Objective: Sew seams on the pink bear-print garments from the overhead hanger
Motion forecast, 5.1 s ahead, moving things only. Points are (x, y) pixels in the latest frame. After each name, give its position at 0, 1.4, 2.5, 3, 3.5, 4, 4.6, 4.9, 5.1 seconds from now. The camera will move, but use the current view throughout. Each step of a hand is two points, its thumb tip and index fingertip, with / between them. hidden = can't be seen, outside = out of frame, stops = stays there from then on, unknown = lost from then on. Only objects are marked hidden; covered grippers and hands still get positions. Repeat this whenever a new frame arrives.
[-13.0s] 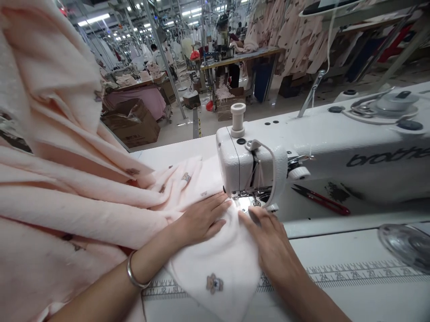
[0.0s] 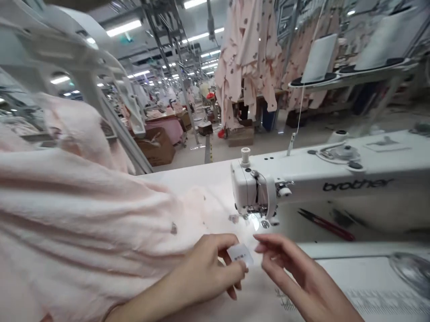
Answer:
pink bear-print garment: (101, 228) (101, 228) (170, 230) (169, 230) (166, 228) (167, 227) (165, 220) (168, 220) (169, 219)
small white label: (240, 256) (257, 265) (248, 235) (248, 236) (250, 236) (251, 232) (247, 224) stops
left hand: (247, 271)/(243, 276) (257, 261)/(248, 264) (246, 232)/(245, 236) (246, 233)/(245, 236) (245, 268)/(252, 243) (245, 268)/(252, 243) (240, 252)/(247, 232) (239, 249)/(248, 232) (239, 248)/(248, 232)

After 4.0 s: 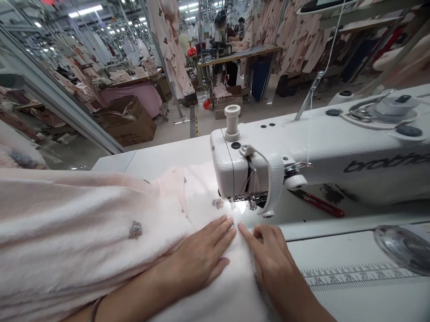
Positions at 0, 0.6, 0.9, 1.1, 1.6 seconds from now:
pink bear-print garment: (121, 233) (119, 222) (124, 222) (126, 220) (124, 224)
small white label: (234, 219) (230, 210) (229, 208) (231, 207) hidden
left hand: (227, 260)/(236, 231) (222, 242)/(230, 219) (221, 239)/(232, 219) (221, 238)/(232, 219) (221, 228)/(229, 210)
right hand: (258, 244)/(240, 223) (259, 232)/(237, 215) (259, 231)/(237, 214) (260, 233)/(238, 213) (263, 235)/(239, 212)

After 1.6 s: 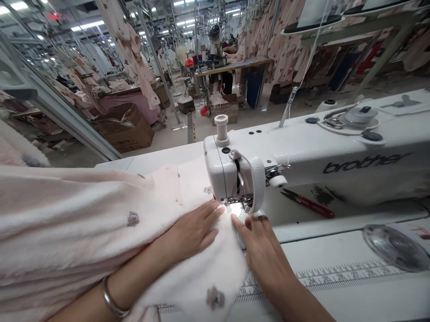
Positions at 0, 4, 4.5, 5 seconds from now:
pink bear-print garment: (121, 228) outside stops

